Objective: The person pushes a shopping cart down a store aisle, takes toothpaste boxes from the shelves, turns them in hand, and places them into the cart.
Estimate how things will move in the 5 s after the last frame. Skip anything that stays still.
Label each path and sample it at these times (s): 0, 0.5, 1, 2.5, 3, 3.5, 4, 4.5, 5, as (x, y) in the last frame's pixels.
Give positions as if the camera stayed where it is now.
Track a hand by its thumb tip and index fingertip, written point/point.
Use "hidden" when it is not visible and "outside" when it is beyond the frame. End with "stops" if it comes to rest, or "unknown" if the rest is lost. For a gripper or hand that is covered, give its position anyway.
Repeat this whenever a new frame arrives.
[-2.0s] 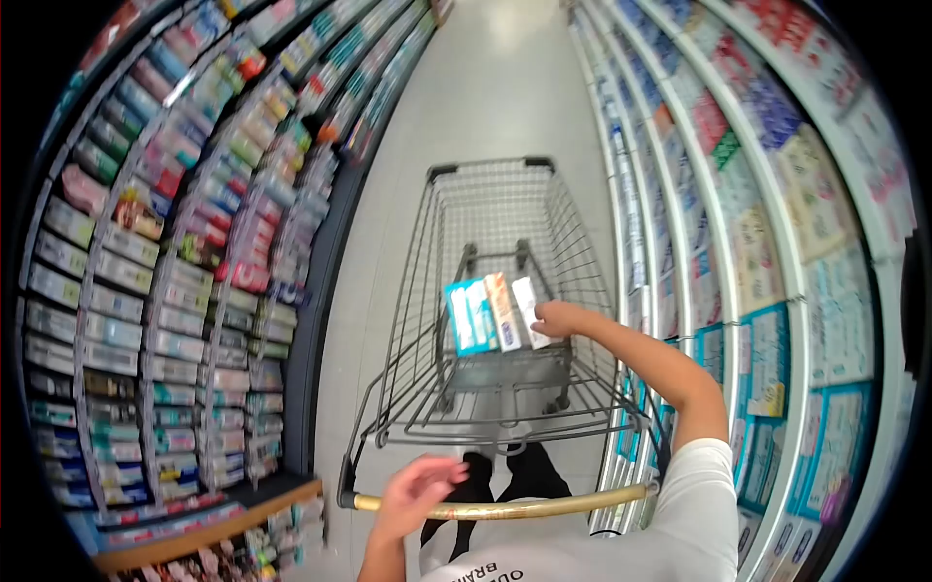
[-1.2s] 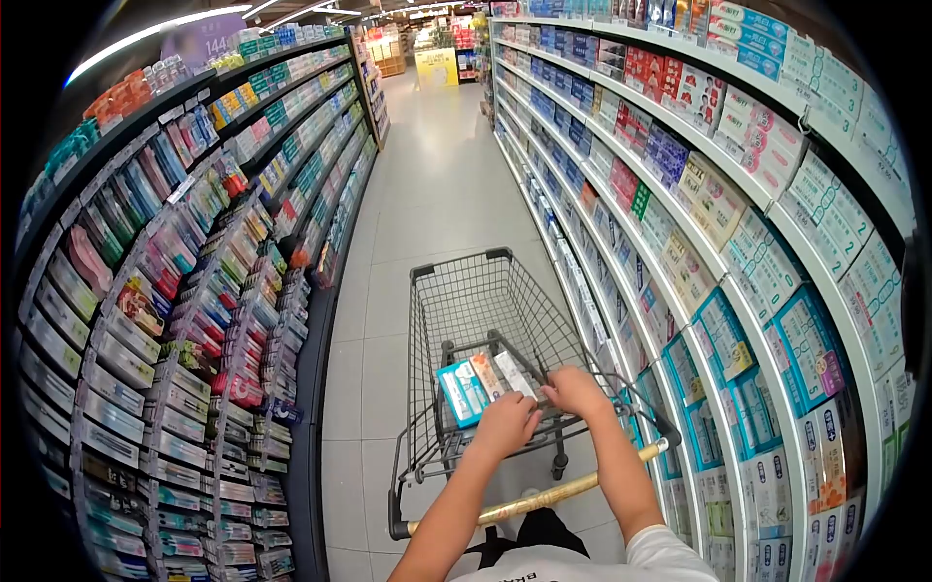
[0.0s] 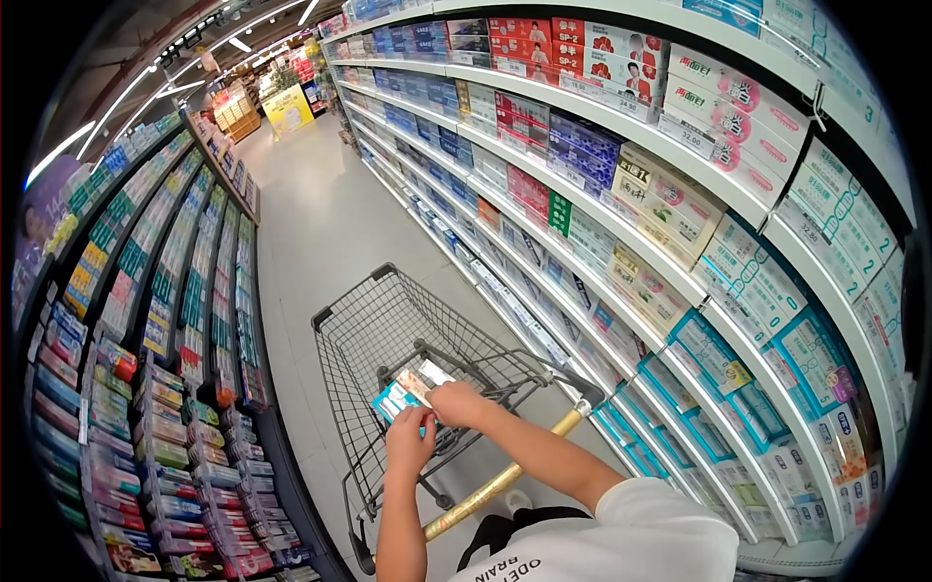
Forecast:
wire shopping cart with gold handle: (411, 381) (393, 340) (399, 323) (423, 314) stops
teal and white toothpaste box with DNA logo: (760, 269) (760, 269) (760, 269) (764, 269) (762, 272) (752, 269) (705, 315) (591, 291) (513, 323)
left hand: (430, 417)/(429, 415) (420, 373)/(418, 369) (413, 360)/(412, 357) (736, 266)/(747, 235) (739, 257)/(741, 233) (718, 285)/(737, 237) (669, 316)/(670, 284) (593, 263)/(602, 265) (481, 302)/(516, 292)
right hand: (436, 412)/(439, 405) (419, 361)/(423, 356) (511, 294)/(515, 279) (777, 297)/(794, 289) (778, 298)/(797, 288) (775, 317)/(797, 293) (713, 368)/(743, 353) (612, 347)/(601, 333) (547, 371)/(531, 356)

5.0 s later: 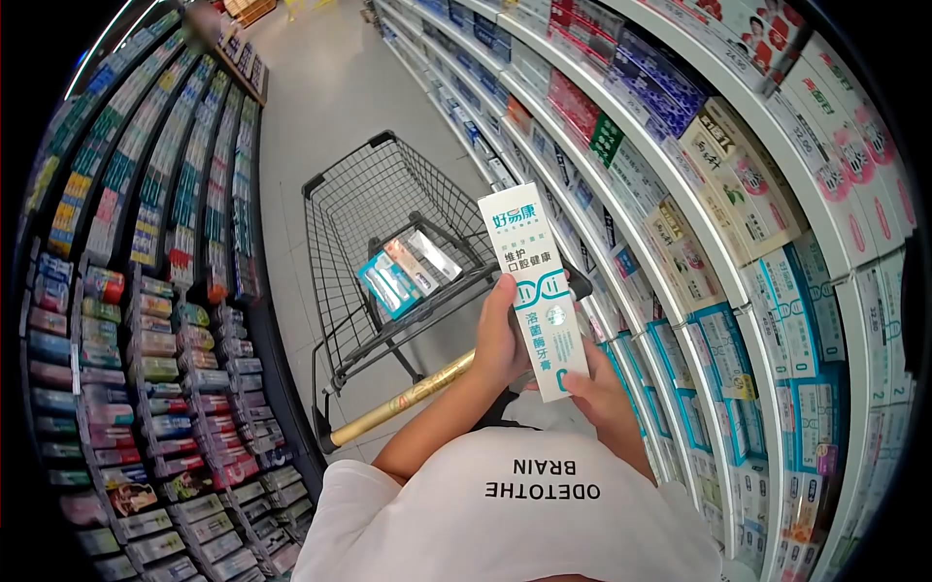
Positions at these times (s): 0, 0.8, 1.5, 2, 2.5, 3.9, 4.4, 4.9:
teal and white toothpaste box with DNA logo: (536, 291) (461, 298) (454, 339) (460, 338) (463, 337) (472, 316) (476, 350) (468, 330)
left hand: (501, 275)/(549, 258) (434, 352)/(482, 273) (471, 371)/(462, 289) (475, 371)/(467, 292) (480, 371)/(468, 292) (485, 356)/(476, 297) (495, 392)/(487, 317) (474, 343)/(467, 314)
right hand: (566, 376)/(548, 333) (537, 380)/(563, 324) (551, 364)/(565, 310) (554, 362)/(564, 304) (556, 359)/(565, 298) (579, 359)/(563, 323) (595, 340)/(565, 339) (601, 368)/(555, 323)

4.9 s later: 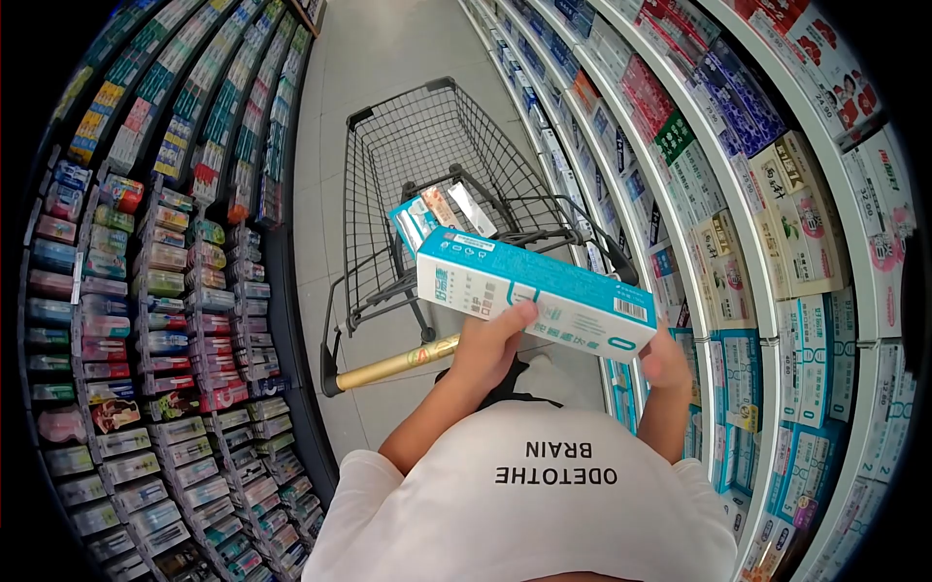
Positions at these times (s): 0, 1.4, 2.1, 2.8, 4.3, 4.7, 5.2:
teal and white toothpaste box with DNA logo: (536, 295) (512, 260) (519, 253) (517, 253) (519, 235) (514, 244) (449, 270)
left hand: (530, 310)/(525, 277) (477, 256)/(513, 255) (458, 249)/(531, 244) (462, 257)/(553, 254) (522, 266)/(529, 252) (552, 305)/(530, 257) (514, 319)/(484, 265)
right hand: (653, 365)/(609, 307) (542, 373)/(535, 317) (537, 367)/(533, 311) (547, 365)/(534, 310) (562, 336)/(559, 299) (586, 332)/(568, 298) (549, 320)/(540, 281)

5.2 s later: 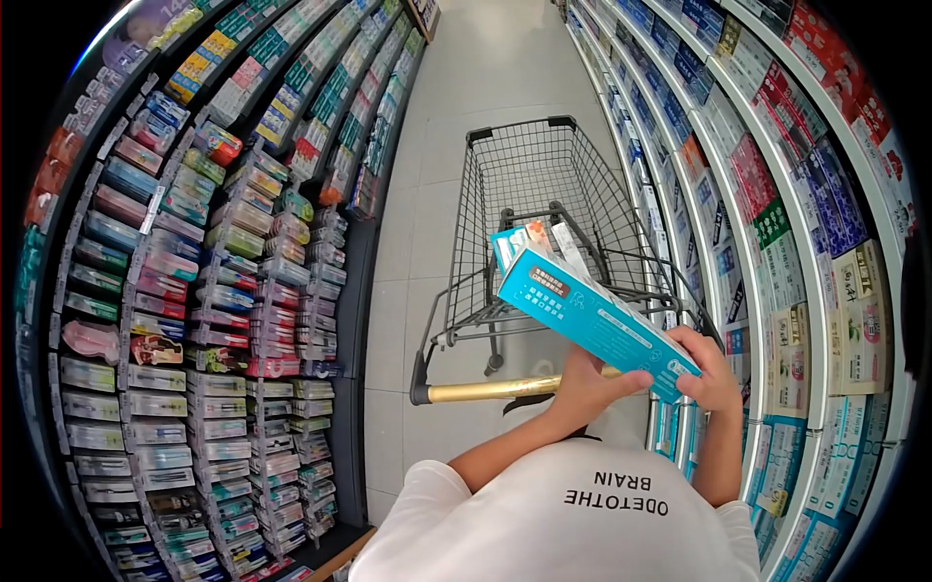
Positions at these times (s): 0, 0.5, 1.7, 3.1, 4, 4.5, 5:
teal and white toothpaste box with DNA logo: (594, 320) (531, 299) (508, 300) (553, 234) (531, 253) stops
left hand: (646, 377)/(625, 323) (580, 336)/(566, 303) (563, 329)/(542, 298) (497, 307)/(505, 315) (573, 340)/(581, 337) (710, 383)/(716, 381) (747, 418)/(741, 421)
right hand: (674, 383)/(663, 346) (605, 339)/(607, 308) (589, 332)/(587, 307) (559, 241)/(572, 247) (574, 194)/(582, 200) (712, 455)/(714, 457) (689, 477)/(689, 475)

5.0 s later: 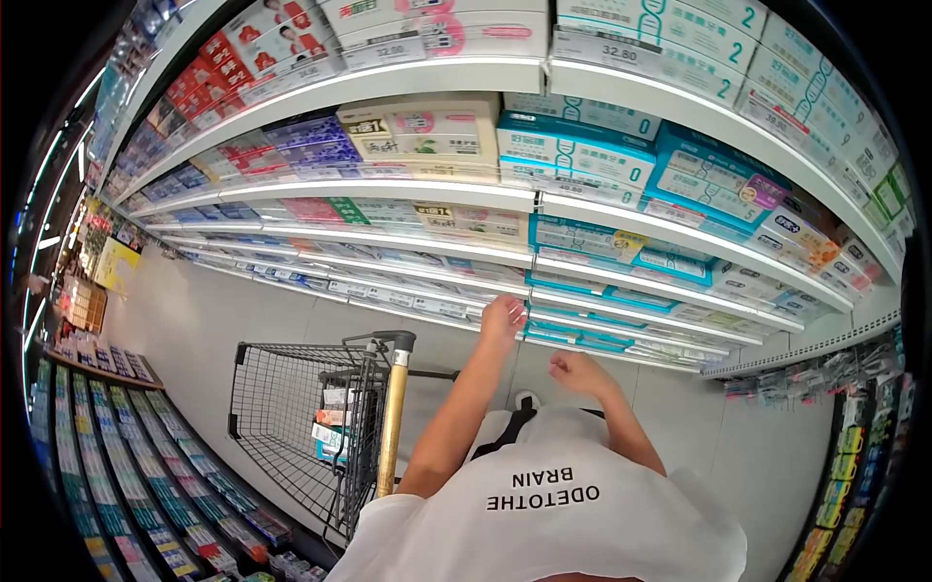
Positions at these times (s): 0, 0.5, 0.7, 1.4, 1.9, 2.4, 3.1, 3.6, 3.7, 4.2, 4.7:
cream toothpaste twin-pack box: (472, 220) (472, 220) (476, 221) (471, 222) (465, 221) (463, 245) (514, 295) (542, 278) (550, 284) (536, 304) (538, 308)
left hand: (506, 290)/(510, 296) (462, 196)/(462, 204) (455, 194)/(456, 201) (451, 201)/(453, 202) (446, 214)/(448, 213) (438, 223)/(438, 230) (475, 299)/(480, 283) (476, 311)/(466, 296) (473, 320)/(461, 308) (481, 348)/(472, 318) (496, 356)/(483, 323)
right hand: (550, 369)/(553, 366) (542, 377)/(544, 372) (546, 375)/(551, 370) (539, 340)/(538, 338) (511, 218)/(494, 240) (515, 227)/(495, 242) (578, 329)/(591, 286) (596, 316)/(600, 278) (610, 302)/(602, 275) (613, 293)/(590, 288) (619, 278)/(591, 281)

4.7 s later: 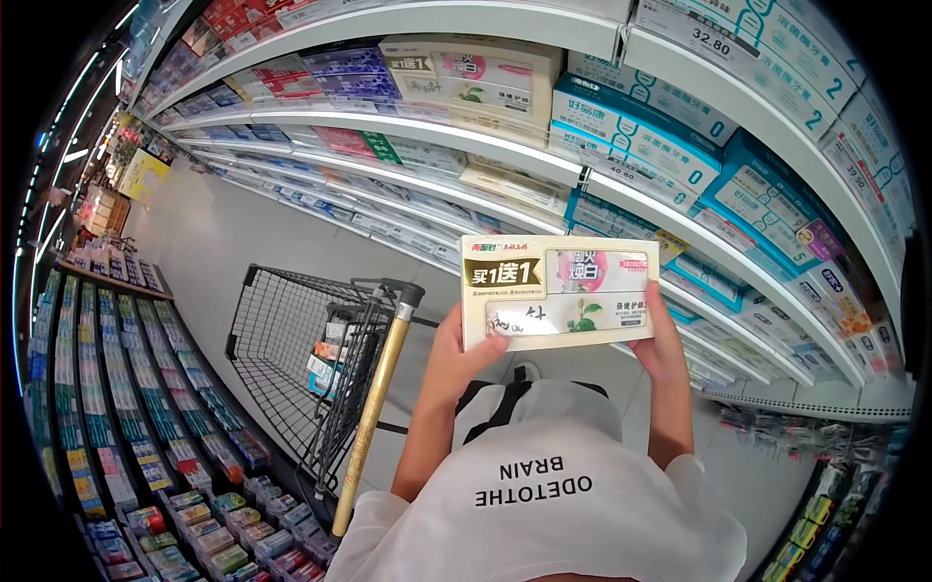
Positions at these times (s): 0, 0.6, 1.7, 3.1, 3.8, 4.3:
cream toothpaste twin-pack box: (559, 292) (559, 302) (565, 334) (557, 300) (611, 290) (586, 299)
left hand: (502, 339)/(496, 298) (505, 346)/(496, 307) (510, 350)/(490, 306) (529, 313)/(534, 274) (520, 305)/(534, 283) (488, 311)/(508, 290)
right hand: (653, 284)/(622, 278) (644, 301)/(628, 285) (634, 347)/(637, 298) (663, 303)/(605, 276) (683, 299)/(668, 263) (671, 314)/(646, 270)

